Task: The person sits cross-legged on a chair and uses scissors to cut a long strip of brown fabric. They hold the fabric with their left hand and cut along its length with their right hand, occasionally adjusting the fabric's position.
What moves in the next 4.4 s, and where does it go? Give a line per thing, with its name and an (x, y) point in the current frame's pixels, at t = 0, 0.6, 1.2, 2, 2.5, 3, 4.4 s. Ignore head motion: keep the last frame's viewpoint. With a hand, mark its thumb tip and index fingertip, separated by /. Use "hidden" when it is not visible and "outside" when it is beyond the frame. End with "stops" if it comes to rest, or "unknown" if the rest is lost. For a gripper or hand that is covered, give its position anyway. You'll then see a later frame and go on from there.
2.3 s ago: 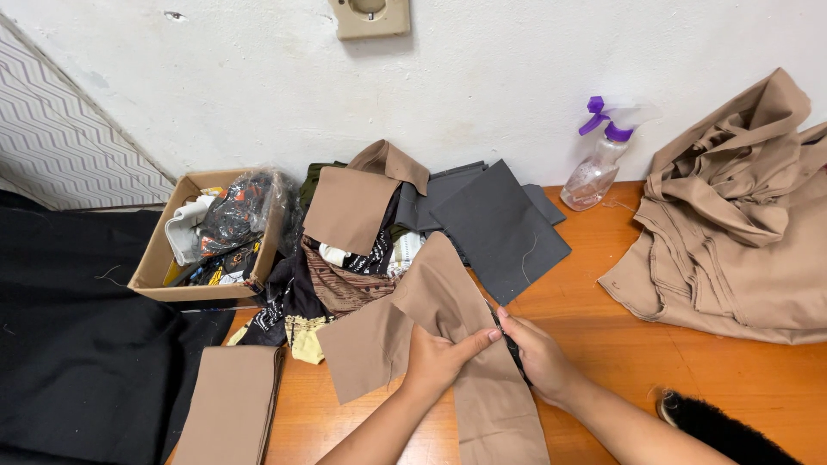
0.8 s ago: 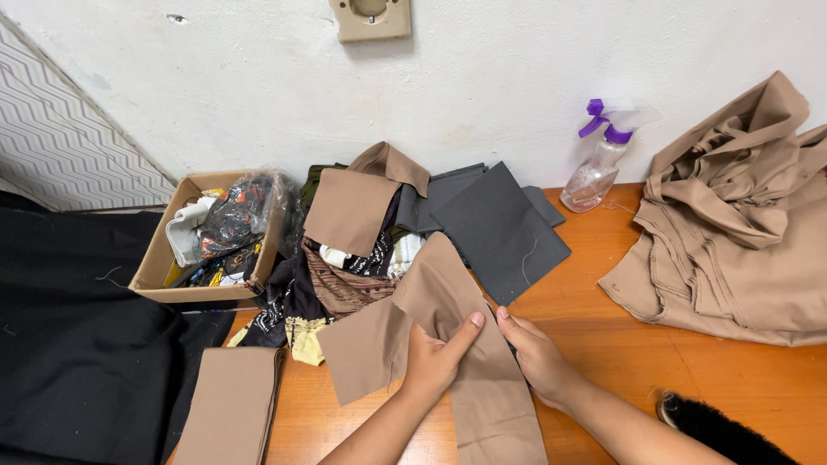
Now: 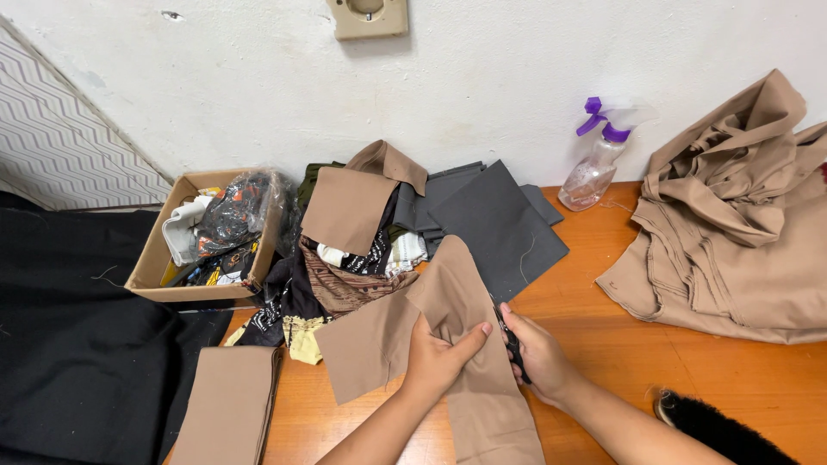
right hand: (503, 304)/(508, 345) (504, 303)/(507, 345) (503, 303)/(479, 330) (504, 304)/(508, 344) (503, 302)/(469, 316) (503, 303)/(465, 312) (506, 299)/(501, 342)

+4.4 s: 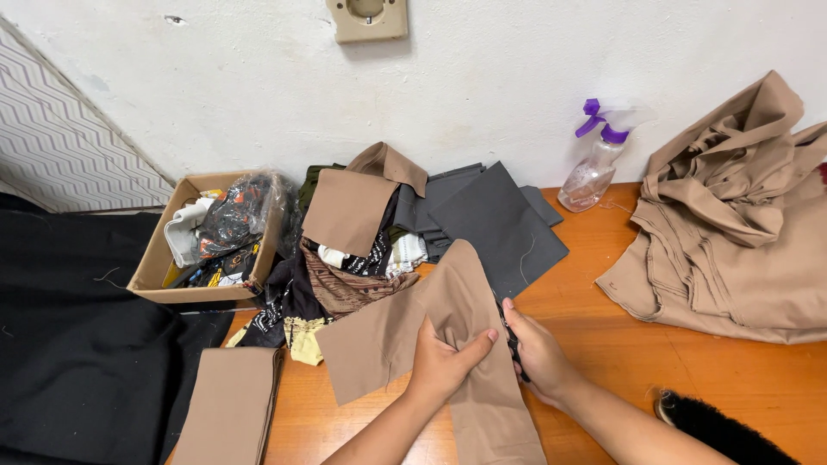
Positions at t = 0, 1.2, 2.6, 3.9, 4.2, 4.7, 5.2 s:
long brown fabric strip: (473, 325) (473, 325) (475, 325) (479, 330) (478, 330) (458, 329) (453, 339)
small black scissors: (512, 338) (513, 338) (511, 336) (512, 330) (512, 330) (502, 321) (505, 318)
left hand: (493, 330)/(474, 304) (496, 331)/(478, 306) (495, 331)/(480, 305) (503, 338)/(485, 309) (502, 338)/(485, 308) (406, 295)/(432, 274) (446, 310)/(446, 270)
right hand: (506, 300)/(502, 342) (510, 300)/(474, 315) (509, 298)/(470, 310) (511, 295)/(475, 307) (513, 295)/(477, 311) (476, 338)/(463, 319) (475, 338)/(484, 331)

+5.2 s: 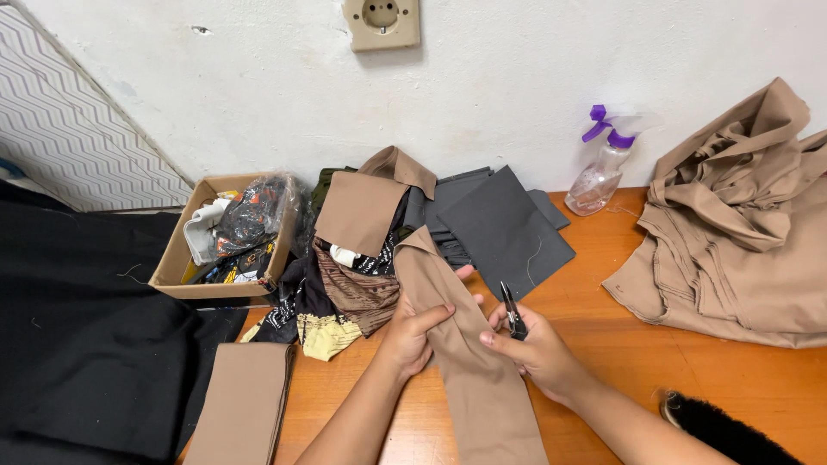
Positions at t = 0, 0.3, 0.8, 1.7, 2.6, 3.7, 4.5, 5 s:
long brown fabric strip: (461, 336) (466, 340) (472, 347) (467, 344) (466, 350) (466, 349) (465, 340) (450, 349)
small black scissors: (513, 316) (532, 306) (508, 336) (505, 339) (484, 321) (482, 318) (508, 322) (522, 369)
left hand: (455, 307)/(455, 269) (461, 307)/(461, 272) (480, 310)/(464, 296) (460, 298)/(440, 289) (469, 306)/(442, 293) (469, 305)/(449, 300) (433, 288)/(418, 269) (403, 269)/(385, 241)
right hand: (483, 335)/(492, 329) (516, 296)/(509, 313) (504, 311)/(506, 340) (496, 314)/(503, 348) (491, 325)/(509, 352) (488, 327)/(501, 354) (489, 334)/(499, 339) (520, 397)/(527, 385)

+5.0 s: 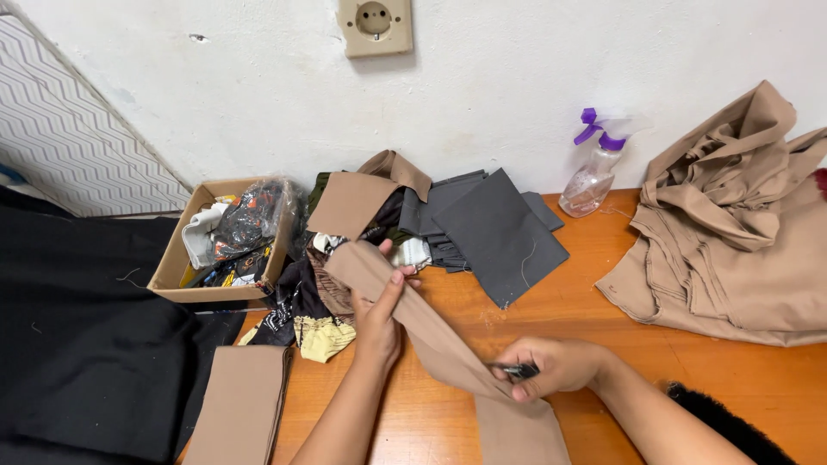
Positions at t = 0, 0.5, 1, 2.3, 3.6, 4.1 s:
long brown fabric strip: (446, 351) (429, 377) (406, 336) (417, 323) (434, 306) (440, 308)
small black scissors: (517, 371) (527, 379) (529, 396) (519, 351) (502, 331) (502, 330)
left hand: (399, 273)/(381, 245) (300, 292)/(323, 306) (322, 172)/(264, 155) (291, 169)/(267, 160) (441, 328)/(418, 291) (451, 333)/(448, 312)
right hand: (515, 399)/(522, 387) (538, 414)/(528, 399) (544, 435)/(541, 417) (520, 380)/(523, 366) (486, 346)/(491, 342) (480, 346)/(496, 348)

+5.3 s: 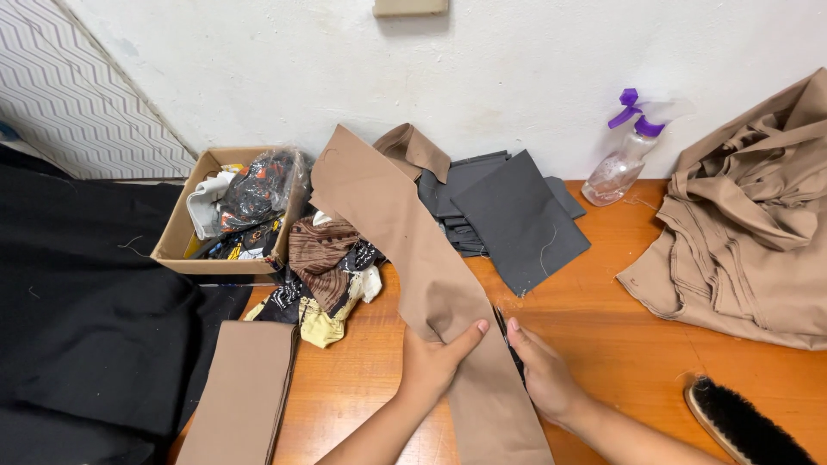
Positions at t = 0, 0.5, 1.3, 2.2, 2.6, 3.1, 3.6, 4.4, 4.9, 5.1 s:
left hand: (482, 322)/(470, 304) (485, 328)/(467, 310) (484, 327)/(459, 304) (486, 329)/(471, 314) (492, 334)/(474, 314) (494, 333)/(484, 316) (497, 337)/(488, 322) (498, 337)/(488, 318) (502, 340)/(493, 314) (504, 342)/(495, 312)

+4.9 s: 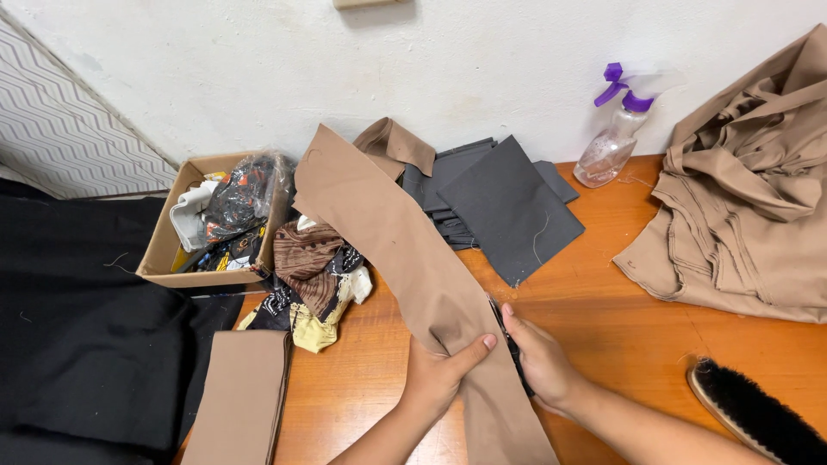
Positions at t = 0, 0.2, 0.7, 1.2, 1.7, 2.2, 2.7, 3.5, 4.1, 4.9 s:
left hand: (491, 336)/(482, 309) (494, 338)/(484, 307) (479, 326)/(474, 312) (484, 331)/(479, 323) (484, 333)/(480, 323) (485, 332)/(481, 320) (491, 336)/(493, 328) (488, 339)/(489, 331) (488, 339)/(485, 331) (439, 324)/(464, 307)
right hand: (507, 305)/(468, 317) (505, 303)/(467, 318) (501, 306)/(462, 319) (500, 303)/(462, 320) (500, 302)/(462, 319) (499, 301)/(459, 314) (503, 299)/(507, 338) (497, 299)/(499, 342) (496, 299)/(494, 338) (480, 328)/(494, 337)

